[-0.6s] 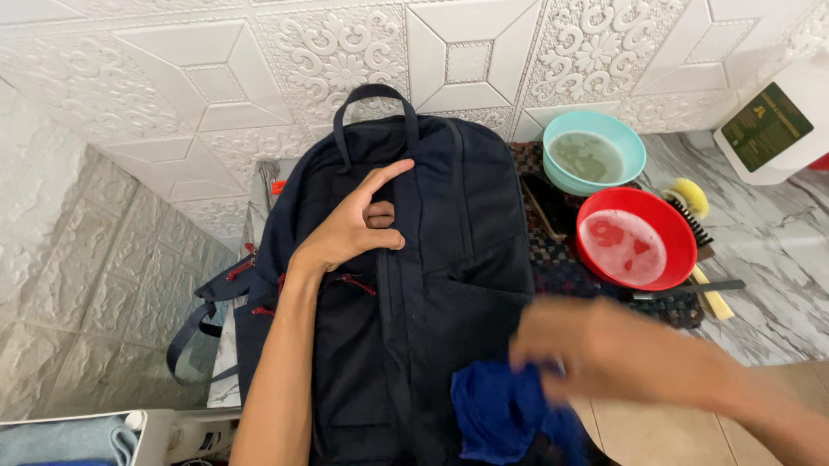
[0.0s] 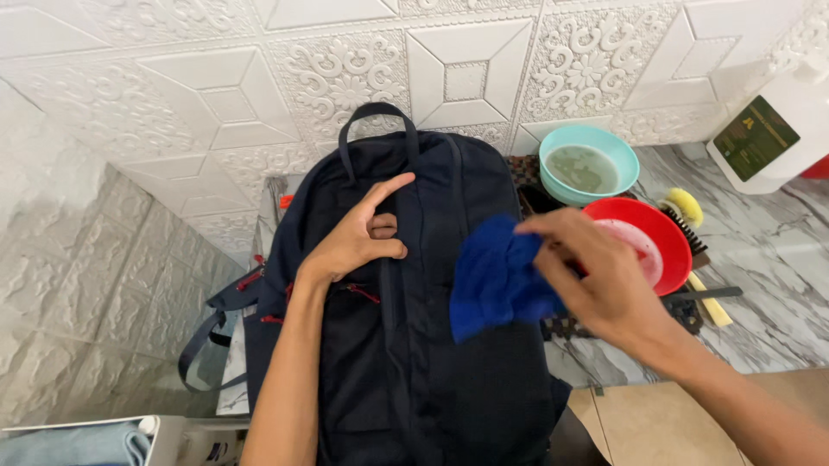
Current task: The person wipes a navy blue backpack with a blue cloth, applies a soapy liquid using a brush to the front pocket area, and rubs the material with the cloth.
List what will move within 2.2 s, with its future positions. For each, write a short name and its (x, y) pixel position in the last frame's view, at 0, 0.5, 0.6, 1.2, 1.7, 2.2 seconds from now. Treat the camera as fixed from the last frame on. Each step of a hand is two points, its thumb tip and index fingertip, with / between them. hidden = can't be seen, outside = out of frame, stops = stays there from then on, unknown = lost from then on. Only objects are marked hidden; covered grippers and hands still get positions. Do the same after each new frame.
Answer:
blue cloth: (497, 277) (467, 281) (468, 273) (539, 292) (506, 276) (494, 319)
right hand: (538, 263)/(520, 240) (475, 317)/(473, 300) (475, 295)/(478, 306) (471, 286)/(460, 310) (506, 260)/(476, 255) (504, 425)/(480, 419)

